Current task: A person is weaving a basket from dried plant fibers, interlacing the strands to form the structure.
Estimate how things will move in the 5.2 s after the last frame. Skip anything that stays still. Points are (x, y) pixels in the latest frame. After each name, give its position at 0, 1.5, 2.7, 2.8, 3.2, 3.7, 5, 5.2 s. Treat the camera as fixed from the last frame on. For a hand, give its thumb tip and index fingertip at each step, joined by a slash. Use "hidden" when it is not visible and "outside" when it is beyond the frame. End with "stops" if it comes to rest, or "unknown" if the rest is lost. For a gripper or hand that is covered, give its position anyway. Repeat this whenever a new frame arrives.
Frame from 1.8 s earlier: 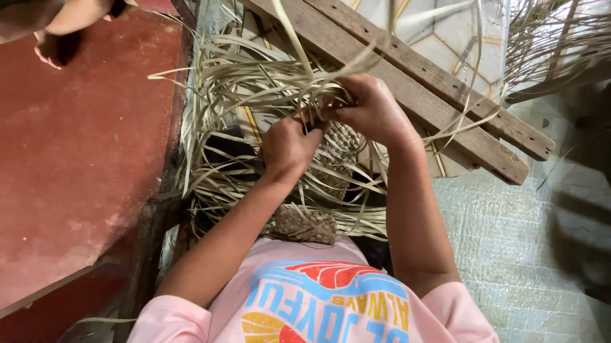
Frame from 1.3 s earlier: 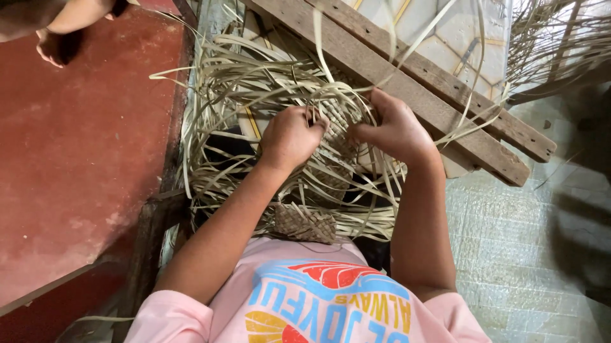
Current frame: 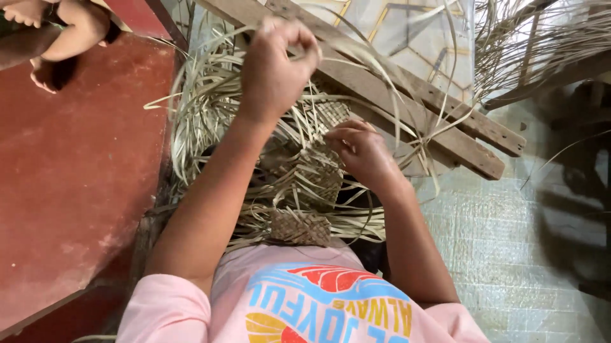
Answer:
partly woven plant-fiber basket: (320, 157) (324, 157) (313, 167) (313, 169) (313, 164) (299, 183) (295, 216) (295, 216)
right hand: (333, 143)/(325, 137) (361, 116)/(368, 95) (309, 147)/(293, 116) (310, 151)/(298, 131) (299, 159)/(298, 153) (304, 158)/(311, 148) (351, 291)/(335, 289) (382, 321)/(366, 315)

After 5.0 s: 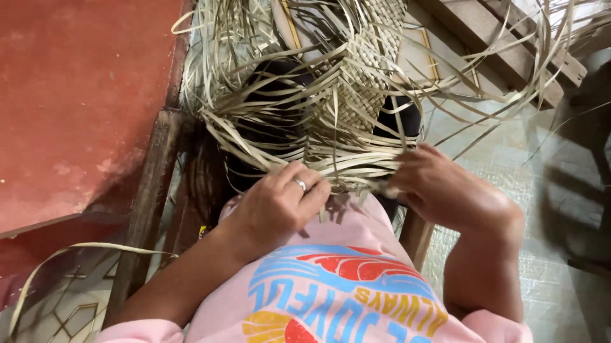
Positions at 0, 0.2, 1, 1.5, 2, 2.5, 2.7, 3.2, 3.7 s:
partly woven plant-fiber basket: (351, 95) (352, 93) (344, 96) (353, 97) (353, 91) (353, 91) (352, 89) (314, 90) (346, 100)
left hand: (312, 189)/(324, 183) (327, 211)/(327, 197) (361, 227)/(373, 194) (316, 96)/(308, 63) (325, 97)/(315, 89) (315, 112)/(314, 98) (307, 109)/(306, 95) (144, 105)/(129, 47) (322, 110)/(315, 93)
right hand: (400, 191)/(380, 191) (455, 200)/(435, 195) (362, 202)/(367, 202) (360, 209)/(357, 211) (357, 203)/(355, 205) (354, 202)/(350, 198) (367, 166)/(349, 137) (315, 72)/(313, 69) (383, 13)/(371, 42)

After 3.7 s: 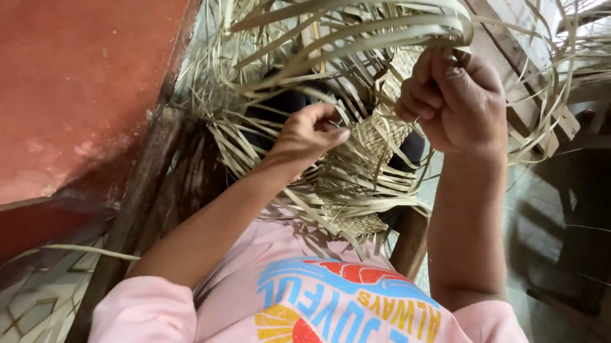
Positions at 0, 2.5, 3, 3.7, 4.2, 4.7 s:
partly woven plant-fiber basket: (377, 129) (396, 104) (400, 100) (397, 96) (398, 89) (396, 87)
right hand: (442, 55)/(421, 80) (384, 114)/(387, 102) (355, 167)/(363, 139) (348, 179)/(366, 136) (376, 151)/(396, 118) (376, 138)/(396, 100)

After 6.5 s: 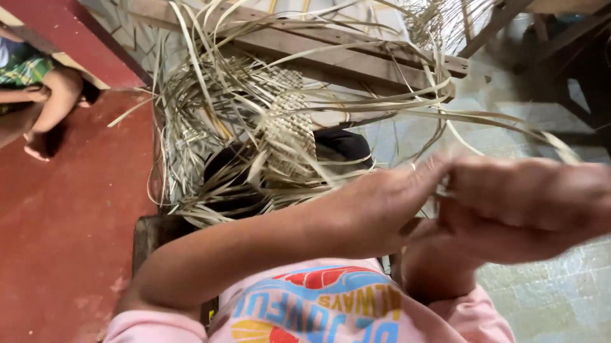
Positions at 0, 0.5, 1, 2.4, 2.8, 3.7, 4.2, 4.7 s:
partly woven plant-fiber basket: (286, 133) (278, 132) (277, 120) (280, 133) (281, 133) (273, 131) (274, 138) (276, 140)
left hand: (435, 229)/(452, 165) outside/(198, 10) unknown

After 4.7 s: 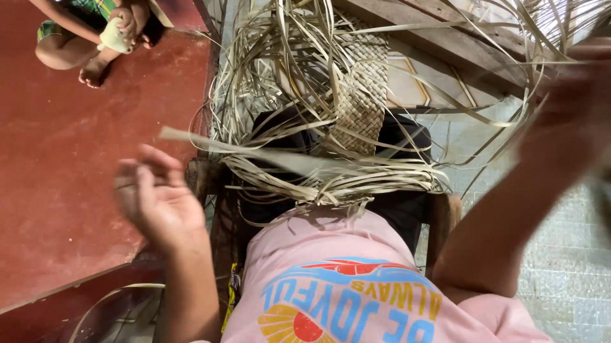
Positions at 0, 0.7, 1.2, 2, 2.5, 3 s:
partly woven plant-fiber basket: (358, 110) (357, 104) (357, 95) (354, 100) (354, 109) (354, 108)
left hand: (145, 168)/(128, 166) (317, 120)/(312, 119) (313, 132)/(316, 132) (321, 127)/(324, 122) (315, 145)/(313, 145) (321, 146)/(317, 144)

